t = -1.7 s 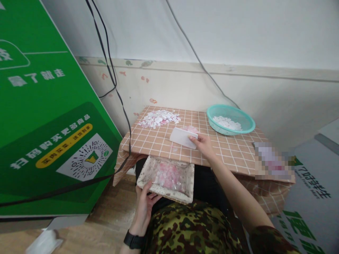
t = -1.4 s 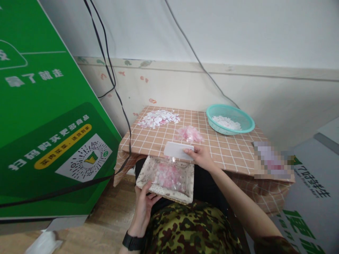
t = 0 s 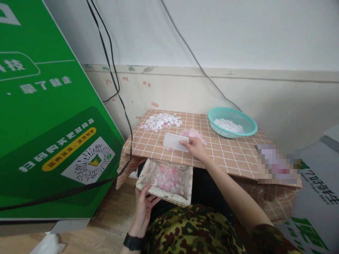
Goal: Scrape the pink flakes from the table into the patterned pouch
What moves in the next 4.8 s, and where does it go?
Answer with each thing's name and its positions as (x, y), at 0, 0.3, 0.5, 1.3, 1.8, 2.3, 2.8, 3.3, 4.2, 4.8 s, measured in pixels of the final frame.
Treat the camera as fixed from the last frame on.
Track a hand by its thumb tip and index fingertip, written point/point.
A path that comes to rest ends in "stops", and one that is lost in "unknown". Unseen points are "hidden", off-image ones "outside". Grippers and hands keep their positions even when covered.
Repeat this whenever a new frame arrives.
white plastic scraper card: (176, 142) (189, 139) (188, 142) (186, 153) (218, 144) (202, 140) (202, 145) (199, 149) (221, 145) (198, 143)
patterned fabric pouch tray: (166, 181) (166, 181) (166, 180) (164, 180) (172, 182) (177, 183) (181, 184) (178, 184) (178, 183) (175, 183)
left hand: (150, 183)/(146, 182) (150, 183)/(146, 181) (150, 183)/(146, 181) (150, 183)/(144, 180) (157, 186)/(151, 180) (162, 184)/(156, 179) (166, 184)/(160, 180) (163, 187)/(157, 184) (163, 185)/(156, 179) (161, 185)/(155, 183)
right hand: (180, 141)/(185, 148) (193, 137)/(192, 141) (192, 141)/(192, 146) (194, 151)/(193, 153) (229, 143)/(228, 149) (208, 142)/(206, 142) (210, 147)/(207, 146) (205, 149)/(202, 148) (227, 146)/(226, 145) (204, 145)/(202, 144)

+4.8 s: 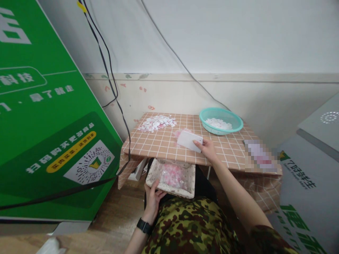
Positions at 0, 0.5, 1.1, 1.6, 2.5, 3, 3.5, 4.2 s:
white plastic scraper card: (190, 140) (188, 145) (182, 147) (189, 141) (184, 137) (180, 140) (186, 140) (185, 141)
right hand: (195, 141)/(194, 142) (193, 144)/(192, 144) (186, 148)/(185, 147) (193, 142)/(193, 144) (187, 138)/(188, 141) (185, 140)/(184, 141) (190, 139)/(191, 143) (189, 140)/(191, 144)

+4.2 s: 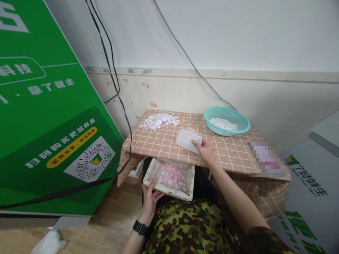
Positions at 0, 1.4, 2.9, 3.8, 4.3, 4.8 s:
white plastic scraper card: (189, 141) (182, 146) (189, 140) (191, 137) (198, 142) (202, 147)
right hand: (193, 140)/(194, 144) (186, 145)/(186, 147) (193, 140)/(194, 144) (196, 138)/(196, 142) (203, 143)/(207, 152) (205, 148)/(208, 156)

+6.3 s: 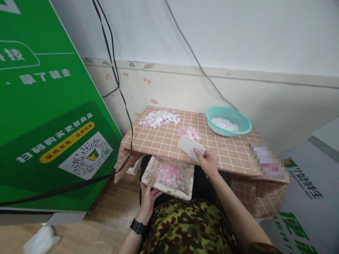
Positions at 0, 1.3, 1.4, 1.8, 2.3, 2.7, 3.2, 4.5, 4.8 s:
white plastic scraper card: (191, 148) (184, 144) (184, 145) (185, 143) (190, 137) (194, 140) (191, 136) (186, 137) (185, 137)
right hand: (196, 149)/(197, 156) (189, 143)/(191, 146) (188, 143)/(191, 147) (190, 144)/(190, 146) (194, 137)/(193, 139) (198, 139)/(200, 147) (195, 137)/(195, 141) (190, 136)/(191, 142) (189, 135)/(190, 140)

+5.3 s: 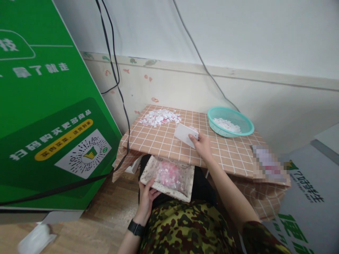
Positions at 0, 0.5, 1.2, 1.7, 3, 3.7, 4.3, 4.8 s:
white plastic scraper card: (186, 135) (195, 141) (191, 139) (187, 138) (186, 137) (177, 152) (218, 144) (208, 145)
right hand: (191, 135)/(190, 137) (198, 141)/(199, 147) (195, 140)/(195, 146) (191, 138)/(191, 141) (189, 137)/(189, 139) (181, 151)/(181, 153) (225, 145)/(224, 148) (212, 145)/(212, 147)

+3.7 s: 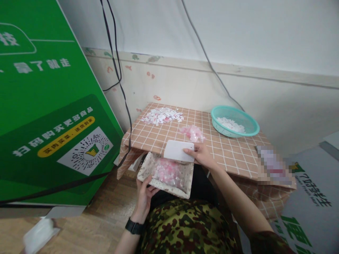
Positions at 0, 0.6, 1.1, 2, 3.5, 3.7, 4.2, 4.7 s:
white plastic scraper card: (179, 151) (221, 144) (211, 145) (194, 140) (192, 148) (202, 142) (192, 141) (192, 142)
patterned fabric pouch tray: (166, 175) (173, 179) stops
left hand: (151, 176)/(145, 171) (158, 179)/(154, 175) stops
right hand: (184, 150)/(184, 153) (228, 145)/(228, 148) (216, 144)/(215, 147) (200, 141)/(199, 141) (198, 149)/(196, 149) (208, 143)/(206, 142) (198, 141)/(196, 141) (197, 141)/(195, 142)

